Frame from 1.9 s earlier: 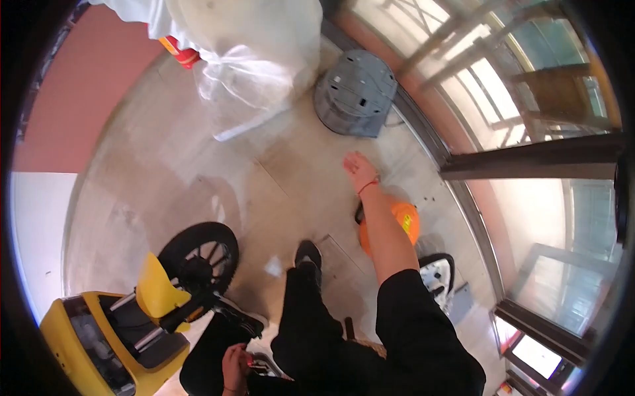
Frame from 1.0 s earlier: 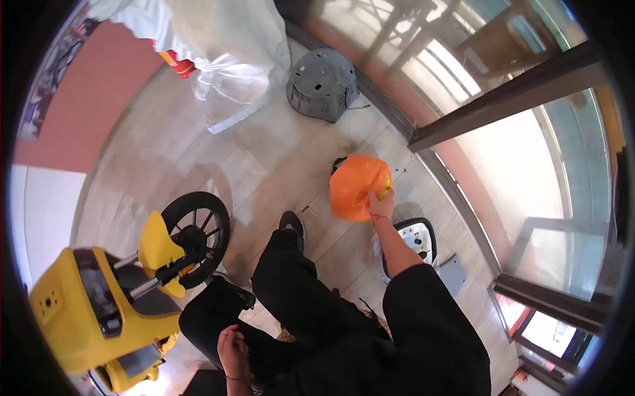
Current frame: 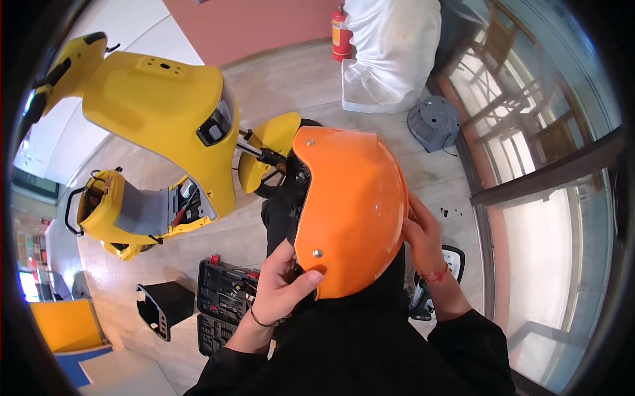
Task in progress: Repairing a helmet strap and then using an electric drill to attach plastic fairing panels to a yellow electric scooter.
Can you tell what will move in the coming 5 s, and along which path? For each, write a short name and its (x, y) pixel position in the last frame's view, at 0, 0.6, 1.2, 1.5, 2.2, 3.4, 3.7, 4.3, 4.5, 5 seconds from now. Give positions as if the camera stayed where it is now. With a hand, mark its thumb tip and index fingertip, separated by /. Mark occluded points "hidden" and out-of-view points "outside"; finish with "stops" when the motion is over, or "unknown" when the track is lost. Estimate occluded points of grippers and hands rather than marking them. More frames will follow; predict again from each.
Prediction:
orange helmet: (347, 211) (334, 222) (348, 237) (347, 234) (344, 237) (386, 248) (380, 249) (364, 243) (359, 243) (357, 237)
left hand: (318, 276)/(318, 236) (321, 305)/(321, 285) (352, 289)/(351, 267) (360, 288)/(358, 264) (379, 294)/(370, 281) (354, 291)/(352, 250) (338, 274)/(333, 240) (298, 248)/(299, 235) (291, 251)/(293, 241) (288, 240)/(292, 235)
right hand: (400, 219)/(399, 187) (381, 236)/(383, 202) (365, 279)/(371, 269) (371, 280)/(378, 267) (391, 276)/(395, 263) (420, 258)/(411, 253) (418, 256)/(412, 251) (403, 265)/(408, 249) (398, 267)/(406, 251) (391, 267)/(405, 234)

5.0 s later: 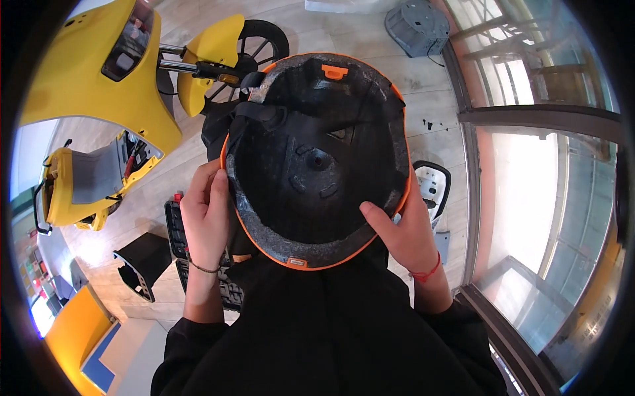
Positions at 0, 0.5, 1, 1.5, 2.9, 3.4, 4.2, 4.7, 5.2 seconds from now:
orange helmet: (316, 161) (310, 162) (321, 169) (321, 164) (359, 168) (376, 187) (325, 164) (335, 170) (339, 161)
left hand: (220, 176)/(227, 167) (217, 176)/(226, 165) (227, 195)/(231, 176) (232, 170)/(239, 152) (268, 202)/(283, 188) (298, 247)/(305, 209) (233, 184)/(256, 184) (239, 197)/(261, 192) (291, 260)/(261, 227)
right hand: (367, 206)/(388, 157) (362, 212)/(390, 155) (353, 244)/(387, 209) (315, 264)/(299, 259) (443, 144)/(418, 122) (435, 147)/(412, 126) (412, 130)/(390, 120) (418, 133)/(395, 125) (421, 113)/(394, 102)

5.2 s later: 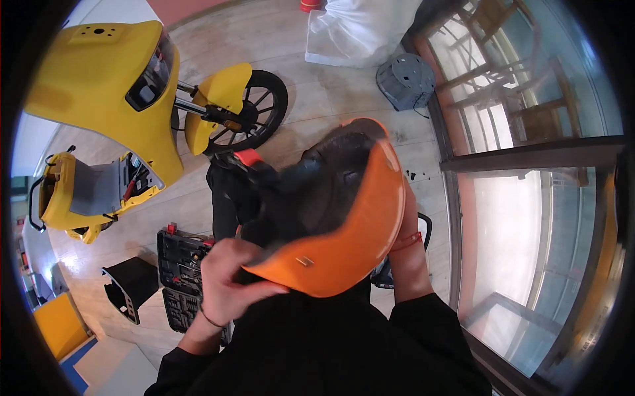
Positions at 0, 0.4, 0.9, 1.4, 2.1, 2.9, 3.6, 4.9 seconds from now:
orange helmet: (327, 213) (314, 201) (314, 199) (309, 204) (313, 179) (310, 183) (286, 234) (290, 227)
left hand: (286, 289)/(263, 262) (266, 279)/(277, 275) (281, 293)/(271, 282) (283, 246)/(289, 228) (254, 283)/(260, 272) (241, 267)/(252, 264) (278, 241)/(284, 248) (274, 271)/(267, 253)
right hand: (398, 172)/(375, 163) (408, 182)/(377, 169) (373, 221)/(367, 181) (364, 231)/(370, 174) (370, 211)/(380, 167) (376, 196)/(368, 183) (334, 259)/(339, 218) (309, 289)/(283, 252)

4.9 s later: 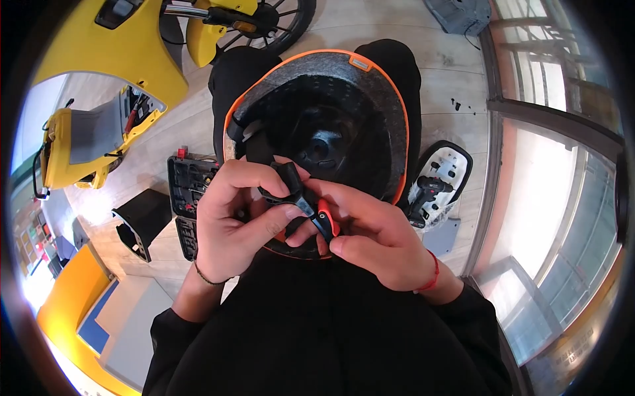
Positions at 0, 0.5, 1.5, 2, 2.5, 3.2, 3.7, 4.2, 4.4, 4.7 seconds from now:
orange helmet: (317, 144) (316, 145) (315, 140) (310, 137) (316, 154) (312, 156) (314, 145) stops
left hand: (288, 213)/(276, 187) (293, 199)/(284, 170) (306, 178)/(312, 164) (313, 183)/(317, 160) (267, 154)/(275, 113) (205, 172)/(198, 141) (315, 244)/(310, 208) (287, 248)/(301, 229) (284, 247)/(296, 224) (283, 246)/(290, 225)
right hand: (340, 247)/(303, 183) (345, 235)/(308, 180) (351, 195)/(332, 161) (364, 190)/(346, 150) (342, 239)/(340, 172) (353, 225)/(359, 197) (317, 242)/(317, 220) (308, 261)/(312, 229) (309, 264)/(309, 232) (305, 261)/(308, 235)

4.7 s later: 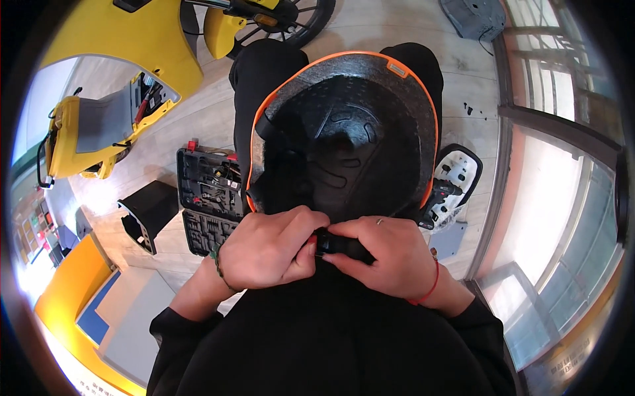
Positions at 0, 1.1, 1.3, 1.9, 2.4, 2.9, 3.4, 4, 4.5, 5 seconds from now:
orange helmet: (343, 145) (344, 146) (343, 147) (342, 160) (339, 159) (341, 160) (342, 159) (357, 155) (394, 151) hidden
left hand: (309, 243)/(319, 222) (300, 260)/(309, 232) (303, 262)/(311, 238) (235, 208)/(240, 189) (66, 164)/(72, 155) (71, 176)/(77, 171) (92, 166)/(110, 151) (220, 131)/(215, 103) (278, 174)/(290, 159) (192, 99)/(208, 92)
right hand: (331, 259)/(338, 232) (343, 264)/(337, 240) (334, 273)/(336, 245) (385, 275)/(394, 254) (453, 216)/(450, 222) (454, 217)/(441, 215) (399, 229)/(413, 190) (419, 220)/(431, 197) (370, 214)/(394, 171) (477, 127)/(478, 113)

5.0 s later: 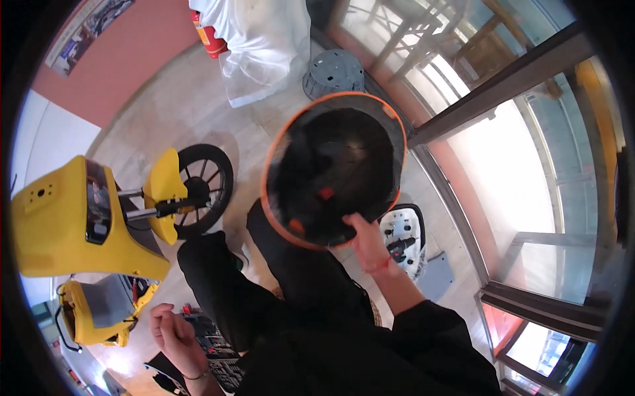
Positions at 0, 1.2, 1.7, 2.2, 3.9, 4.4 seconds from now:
orange helmet: (333, 170) (337, 122) stops
left hand: (161, 313)/(166, 307) (158, 276)/(161, 275) unknown
right hand: (347, 220)/(345, 205) (342, 140)/(338, 142) (316, 222)/(318, 220) (348, 242)/(348, 239) (240, 335)/(231, 322) (376, 260)/(384, 249)

